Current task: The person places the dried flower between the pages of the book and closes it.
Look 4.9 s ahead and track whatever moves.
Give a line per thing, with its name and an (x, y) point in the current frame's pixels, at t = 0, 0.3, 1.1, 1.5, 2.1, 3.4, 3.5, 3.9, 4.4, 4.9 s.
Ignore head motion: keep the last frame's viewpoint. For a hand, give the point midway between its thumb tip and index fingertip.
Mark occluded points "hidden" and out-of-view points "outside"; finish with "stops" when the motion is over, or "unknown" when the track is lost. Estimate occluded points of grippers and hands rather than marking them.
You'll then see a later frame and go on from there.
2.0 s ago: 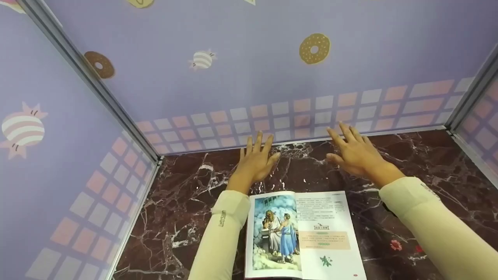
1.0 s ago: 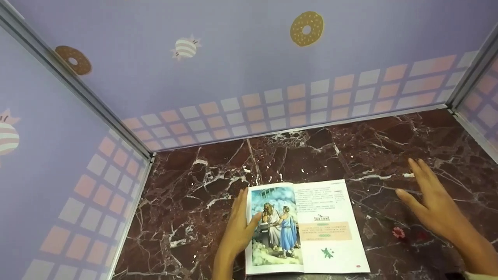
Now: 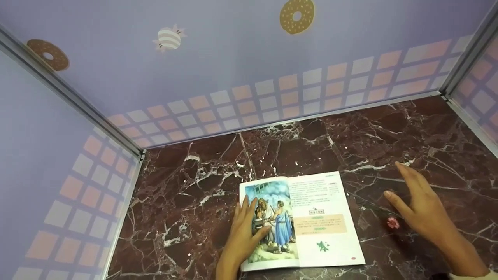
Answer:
left hand: (260, 207) (266, 211) (269, 213) (269, 215) (268, 217) (257, 219) stops
right hand: (387, 173) (380, 177) (372, 192) (372, 198) (371, 198) (373, 203) (373, 202) (374, 203) stops

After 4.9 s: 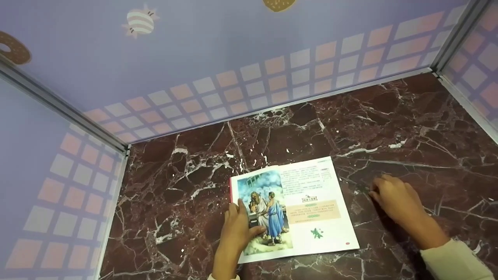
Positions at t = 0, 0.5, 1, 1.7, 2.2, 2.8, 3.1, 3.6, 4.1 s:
green dried leafy sprig: (363, 189) (363, 189) (364, 190) (361, 190) (356, 189) (348, 188) (340, 188) (330, 191) (323, 193)
right hand: (369, 190) (370, 188) (370, 189) (368, 186) (362, 186) (353, 186) (348, 187) (338, 189) (330, 191)

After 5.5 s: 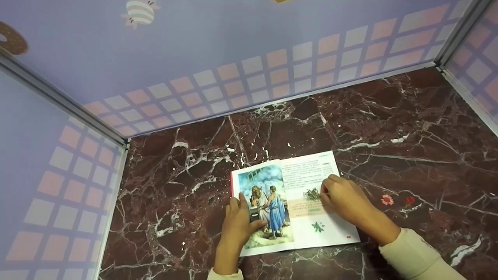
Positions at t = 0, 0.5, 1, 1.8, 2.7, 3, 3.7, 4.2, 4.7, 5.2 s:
right hand: (320, 192) (319, 192) (319, 191) (319, 191) (318, 192) (317, 192) (317, 190) (321, 186) (331, 176) (331, 180)

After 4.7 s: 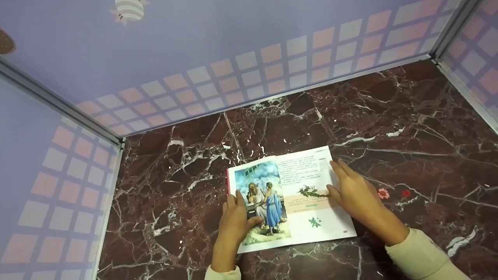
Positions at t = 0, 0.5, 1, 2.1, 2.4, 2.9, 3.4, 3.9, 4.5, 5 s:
green dried leafy sprig: (310, 192) (310, 192) (310, 192) (309, 190) (308, 190) (299, 190) hidden hidden hidden hidden
left hand: (248, 201) (247, 200) (247, 200) (248, 201) (248, 201) (248, 201) (246, 200) (240, 196) stops
right hand: (327, 171) (327, 175) (326, 175) (319, 172) (316, 171) (299, 178) (279, 200) (270, 211) (268, 215) (264, 227)

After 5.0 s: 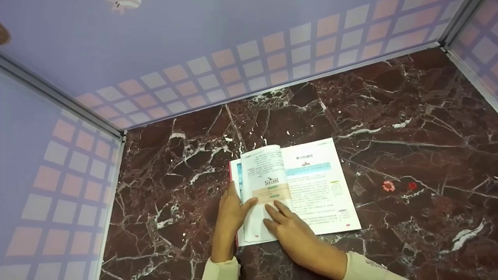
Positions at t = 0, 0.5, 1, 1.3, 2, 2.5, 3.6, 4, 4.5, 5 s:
pink-red dried flower: (388, 186) (388, 186) (388, 186) (388, 186) (388, 186) (386, 185) (385, 181) (369, 181) (345, 179) (329, 182)
left hand: (242, 187) (253, 189) stops
right hand: (267, 220) (263, 222) (272, 233) (323, 190) (380, 183) (384, 185) (384, 177) (369, 177) (344, 176) (328, 177)

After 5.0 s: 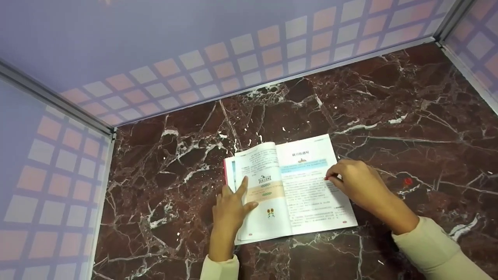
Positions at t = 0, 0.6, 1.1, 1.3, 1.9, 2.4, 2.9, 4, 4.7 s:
pink-red dried flower: (327, 179) (315, 181) (313, 186) stops
right hand: (325, 174) (314, 178) (309, 182) (309, 182) (309, 181) (309, 179) (310, 176) (331, 166) (327, 170)

